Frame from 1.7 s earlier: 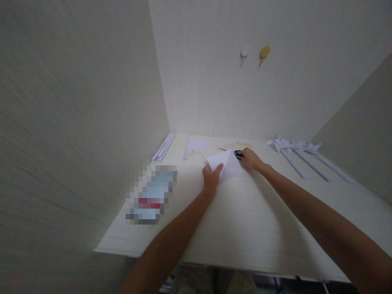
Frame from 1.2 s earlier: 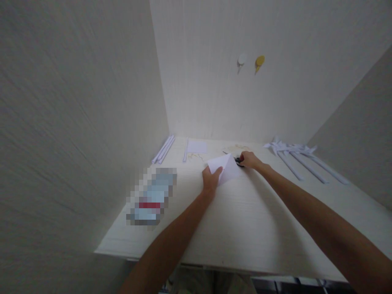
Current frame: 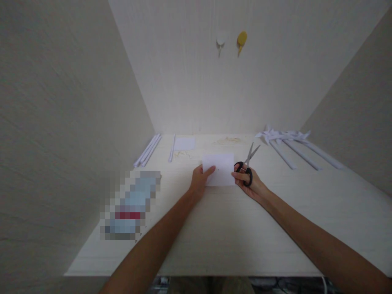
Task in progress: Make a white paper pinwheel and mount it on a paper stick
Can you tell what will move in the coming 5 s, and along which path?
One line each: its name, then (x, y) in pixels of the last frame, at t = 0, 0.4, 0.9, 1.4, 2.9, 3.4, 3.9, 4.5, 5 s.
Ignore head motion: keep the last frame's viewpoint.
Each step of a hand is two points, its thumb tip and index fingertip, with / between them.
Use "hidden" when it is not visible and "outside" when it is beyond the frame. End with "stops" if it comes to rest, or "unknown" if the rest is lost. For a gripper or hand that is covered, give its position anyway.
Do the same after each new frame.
creased white paper square: (219, 169) (220, 170) (222, 165) (223, 162) (206, 142) (212, 140) (215, 141) stops
black-handled scissors: (247, 164) (249, 163) (251, 163) (252, 163) (230, 171) stops
left hand: (217, 166)/(217, 166) (212, 164)/(218, 166) (218, 167)/(220, 166) (217, 165)/(221, 164) (202, 144)/(205, 149) (208, 143)/(211, 146) (212, 143)/(216, 150) (212, 144)/(214, 152) (212, 144)/(214, 153)
right hand: (232, 175)/(238, 169) (233, 174)/(239, 169) (234, 172)/(241, 168) (236, 170)/(242, 168) (229, 176)/(223, 187) (229, 174)/(227, 187) stops

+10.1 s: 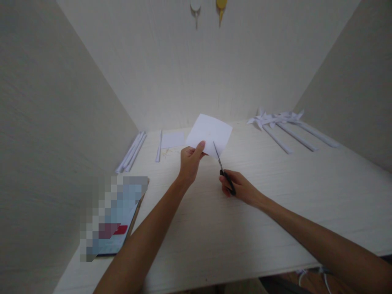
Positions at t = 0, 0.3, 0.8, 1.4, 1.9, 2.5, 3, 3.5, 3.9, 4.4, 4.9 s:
creased white paper square: (209, 135) (212, 137) (214, 138) (213, 139) (213, 139) (214, 138) (193, 130) (216, 145) (220, 149) (228, 144) (212, 138)
black-handled scissors: (222, 168) (223, 167) (224, 166) (224, 166) (224, 167) (223, 166) (221, 170) (254, 153) (249, 153) (255, 153) (245, 154)
left hand: (205, 142)/(208, 153) (207, 144)/(210, 155) (210, 145)/(211, 159) (209, 145)/(209, 159) (209, 144)/(208, 160) (209, 144)/(206, 160) (196, 138)/(194, 137) (214, 153)/(211, 150) (217, 155)/(216, 158) (226, 164)/(227, 163) (210, 146)/(212, 158)
right hand: (217, 177)/(225, 186) (219, 175)/(225, 185) (220, 174)/(226, 184) (219, 174)/(226, 185) (218, 174)/(226, 184) (218, 174)/(226, 184) (216, 178)/(225, 187) (234, 158)/(238, 161) (229, 163)/(238, 163) (234, 158)/(243, 160) (225, 165)/(232, 165)

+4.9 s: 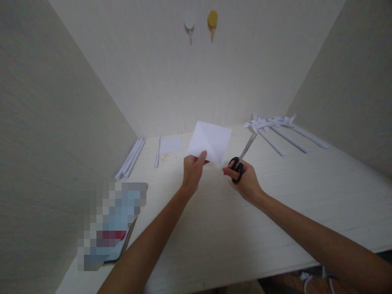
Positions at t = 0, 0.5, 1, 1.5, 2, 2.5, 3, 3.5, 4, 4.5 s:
creased white paper square: (209, 143) (201, 132) (206, 136) stops
black-handled scissors: (241, 158) (223, 172) (221, 173) stops
left hand: (207, 151)/(210, 162) (201, 141)/(202, 143) (204, 145)/(206, 150) (204, 146)/(206, 150) (204, 146)/(205, 151) (204, 146)/(205, 153) stops
right hand: (223, 169)/(229, 169) (218, 180)/(220, 188) (217, 182)/(220, 192) (216, 182)/(219, 192) (216, 182)/(219, 192) (216, 182)/(221, 192) stops

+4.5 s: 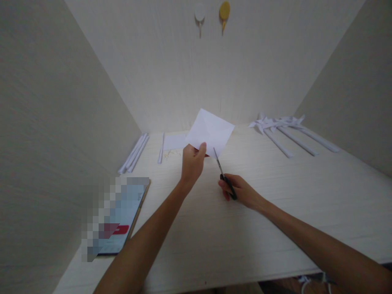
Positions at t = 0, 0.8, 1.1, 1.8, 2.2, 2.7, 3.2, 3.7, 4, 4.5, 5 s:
creased white paper square: (210, 132) (210, 133) (209, 133) (209, 133) (208, 134) (209, 133) (216, 138) stops
left hand: (206, 143)/(208, 153) (205, 143)/(207, 152) (205, 144)/(207, 152) (206, 144)/(207, 153) (206, 143)/(208, 151) (209, 144)/(209, 147) (214, 149)/(214, 156) stops

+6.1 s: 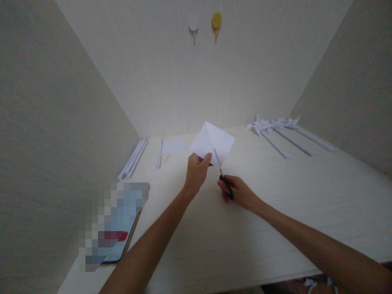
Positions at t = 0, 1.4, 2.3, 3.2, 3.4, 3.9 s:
creased white paper square: (213, 145) (212, 145) (203, 141) (217, 151) stops
black-handled scissors: (221, 174) (221, 174) (219, 177) (251, 161) (250, 160) (247, 161)
left hand: (213, 153)/(213, 160) (212, 153)/(213, 160) (211, 152)/(208, 156) (213, 156)/(211, 157) (213, 156)/(207, 150) (217, 157)/(215, 156)
right hand: (216, 182)/(224, 192) (216, 182)/(224, 192) (213, 185)/(223, 194) (232, 165)/(238, 169) (231, 166)/(237, 169) (230, 165)/(233, 170)

